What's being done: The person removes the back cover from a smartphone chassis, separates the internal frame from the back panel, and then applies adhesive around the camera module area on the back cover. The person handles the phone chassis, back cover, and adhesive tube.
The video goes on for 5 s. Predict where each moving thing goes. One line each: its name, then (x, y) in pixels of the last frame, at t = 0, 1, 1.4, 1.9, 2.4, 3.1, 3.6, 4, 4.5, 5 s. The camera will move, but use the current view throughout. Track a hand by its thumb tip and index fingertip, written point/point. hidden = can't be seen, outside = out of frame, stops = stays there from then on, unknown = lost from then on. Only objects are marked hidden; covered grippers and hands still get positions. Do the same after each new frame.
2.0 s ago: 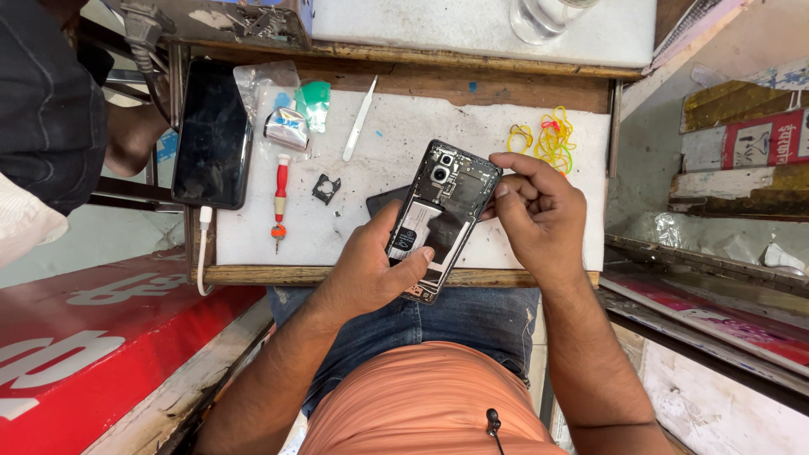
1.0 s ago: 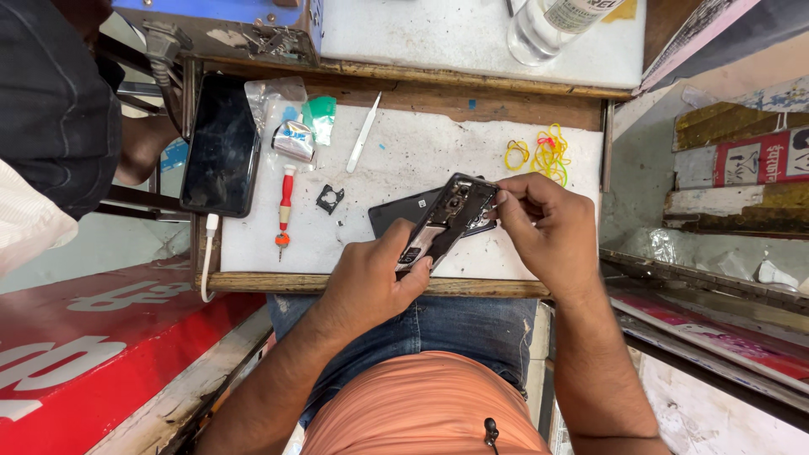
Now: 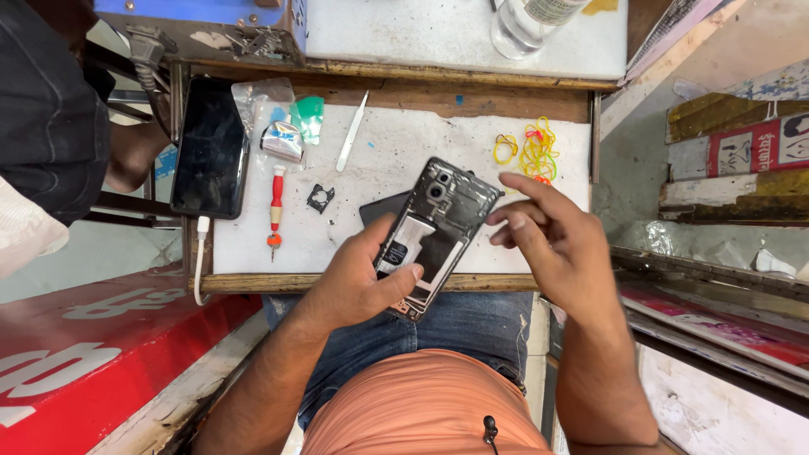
open smartphone chassis: (432, 238) (374, 198) (377, 203) (382, 212) (383, 213) (390, 223) (393, 222) (388, 220) stops
left hand: (417, 271)/(423, 233) (390, 211)/(399, 199) (403, 222)/(408, 213) (410, 232)/(417, 226) (410, 231)/(414, 224) (416, 241)/(420, 228) (418, 243)/(421, 229) (414, 243)/(417, 227) (410, 239)/(413, 224) (411, 236)/(412, 222)
right hand: (512, 219)/(502, 183) (459, 250)/(470, 174) (460, 257)/(470, 171) (463, 249)/(469, 176) (461, 246)/(465, 182) (467, 225)/(444, 214) (472, 220)/(445, 218) (471, 226)/(446, 225) (465, 231)/(445, 218) (464, 229)/(444, 216)

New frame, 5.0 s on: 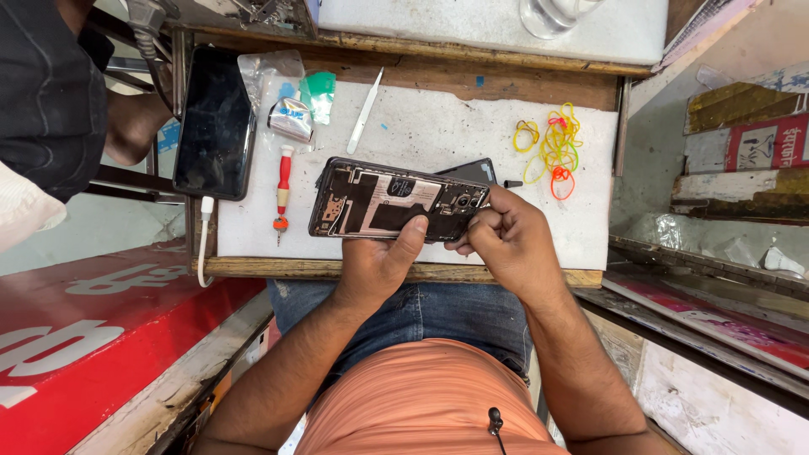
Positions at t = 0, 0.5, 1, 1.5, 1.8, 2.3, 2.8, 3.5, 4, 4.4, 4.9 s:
open smartphone chassis: (399, 201) (397, 197) (396, 197) (399, 202) (398, 202) (397, 199) (401, 205) (403, 209) (403, 205) (399, 193) (396, 185)
left hand: (420, 225)/(422, 210) (420, 218)/(420, 205) (418, 220)/(420, 206) (421, 224)/(422, 211) (421, 224)/(422, 210) (422, 224)/(423, 211) (423, 225)/(425, 210) (427, 227)/(430, 211) (426, 222)/(429, 209) (422, 215)/(424, 204) (418, 207)/(419, 193)

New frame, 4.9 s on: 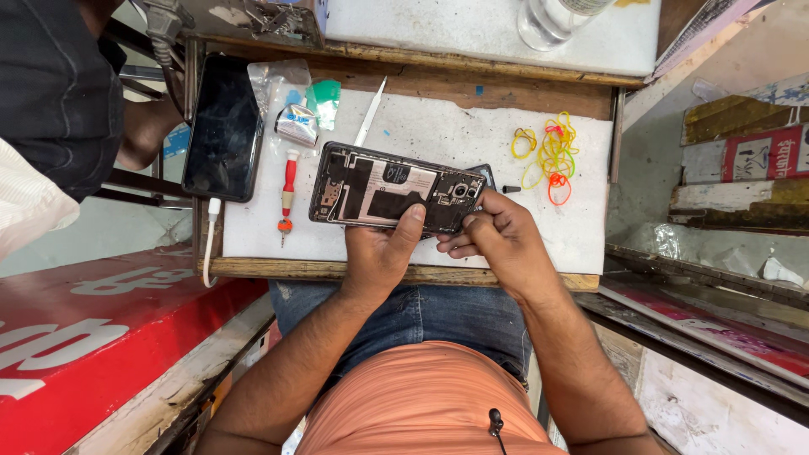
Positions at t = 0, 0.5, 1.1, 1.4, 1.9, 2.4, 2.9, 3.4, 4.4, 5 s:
open smartphone chassis: (397, 190) (398, 195) (403, 201) (393, 189) (401, 199) (399, 202) (408, 213) (370, 170) (420, 231) (427, 234)
left hand: (418, 211)/(420, 197) (421, 217)/(423, 207) (426, 221)/(427, 211) (417, 214)/(417, 200) (423, 216)/(424, 203) (424, 213)/(422, 196) (434, 221)/(434, 205) (390, 189)/(394, 175) (394, 220)/(454, 207) (435, 249)/(455, 206)
right hand: (470, 217)/(450, 209) (472, 218)/(450, 210) (469, 226)/(451, 213) (464, 230)/(448, 210) (461, 231)/(448, 211) (456, 226)/(452, 220) (453, 220)/(460, 222) (413, 317)/(411, 281) (494, 184)/(480, 175) (483, 190)/(487, 181)

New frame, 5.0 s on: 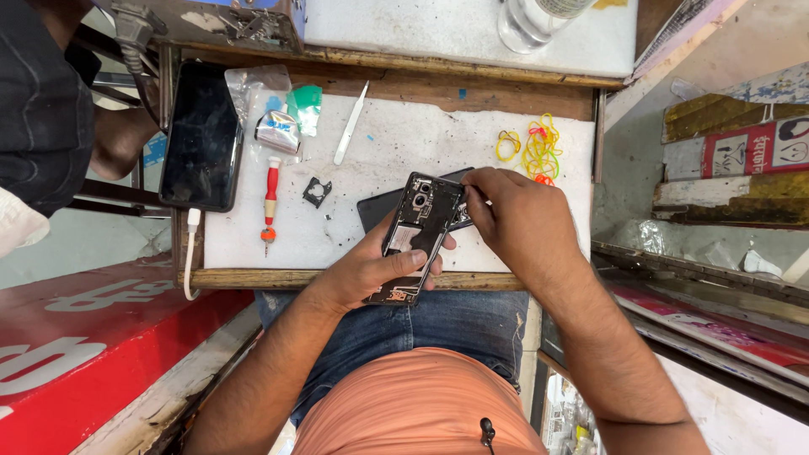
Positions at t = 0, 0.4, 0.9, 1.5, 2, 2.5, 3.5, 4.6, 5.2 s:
open smartphone chassis: (415, 239) (414, 237) (408, 234) (430, 236) (442, 245) (417, 247) (431, 253) (438, 256) (439, 256)
left hand: (423, 254)/(442, 210) (427, 261)/(439, 209) (416, 260)/(436, 208) (436, 277)/(452, 225) (442, 284)/(457, 233) (415, 253)/(444, 226) (412, 190)/(421, 167) (457, 236)/(464, 219) (458, 230)/(466, 209)
right hand: (469, 192)/(473, 183) (461, 189)/(475, 183) (479, 213)/(483, 211) (483, 208)/(482, 197) (489, 226)/(485, 219) (461, 226)/(452, 186) (439, 237)/(430, 179) (428, 237)/(433, 187) (430, 237)/(436, 185)

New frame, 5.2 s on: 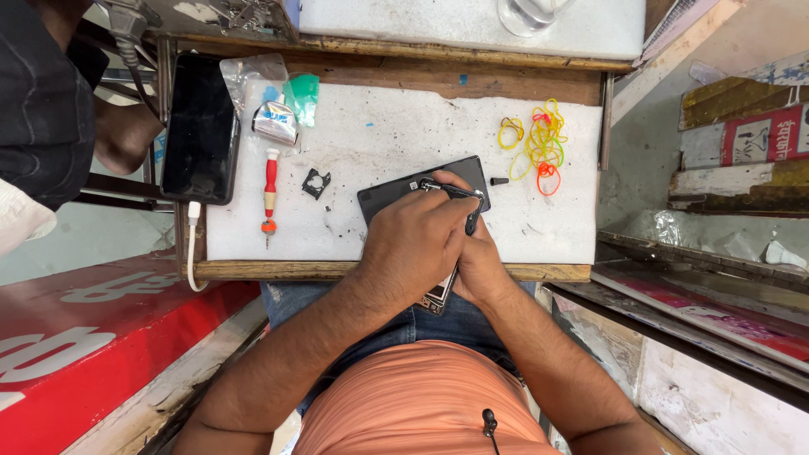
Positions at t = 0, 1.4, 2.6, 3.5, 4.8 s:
open smartphone chassis: (442, 248) (449, 263) (427, 237) (421, 271) (393, 180)
left hand: (461, 221)/(469, 199) (339, 178)/(342, 168) (413, 244)/(416, 230) (416, 265)/(426, 252) (405, 209)/(397, 169)
right hand: (433, 229)/(439, 176) (453, 248)/(438, 181) (487, 192)/(486, 175) (508, 216)/(500, 195) (449, 239)/(430, 226)

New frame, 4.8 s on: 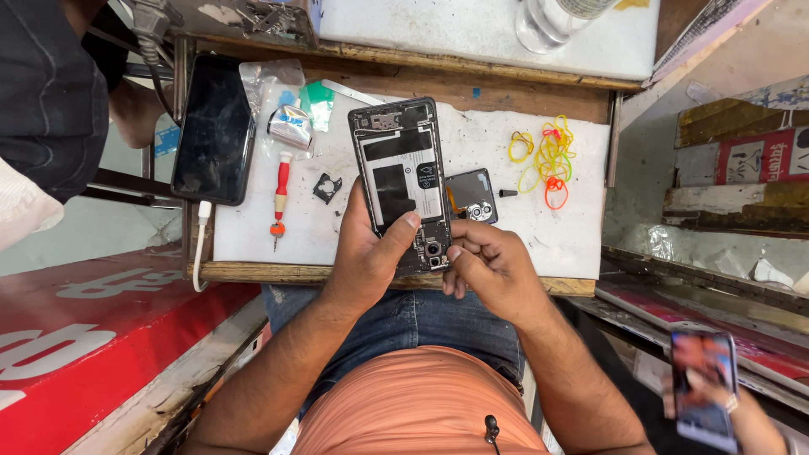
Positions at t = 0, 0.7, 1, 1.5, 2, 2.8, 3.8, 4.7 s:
open smartphone chassis: (402, 187) (425, 192) (415, 192) (415, 194) (416, 193) (407, 202) (421, 206) (413, 195)
left hand: (412, 216)/(406, 177) (431, 226)/(422, 184) (423, 221)/(416, 183) (421, 224)/(415, 189) (425, 224)/(417, 185) (423, 241)/(410, 198) (426, 240)/(419, 194) (423, 228)/(416, 193)
right hand: (454, 248)/(434, 234) (468, 219)/(458, 232) (459, 237)/(453, 227) (458, 241)/(452, 226) (461, 238)/(454, 223) (461, 243)/(454, 229) (464, 243)/(454, 234) (459, 246)/(450, 224)

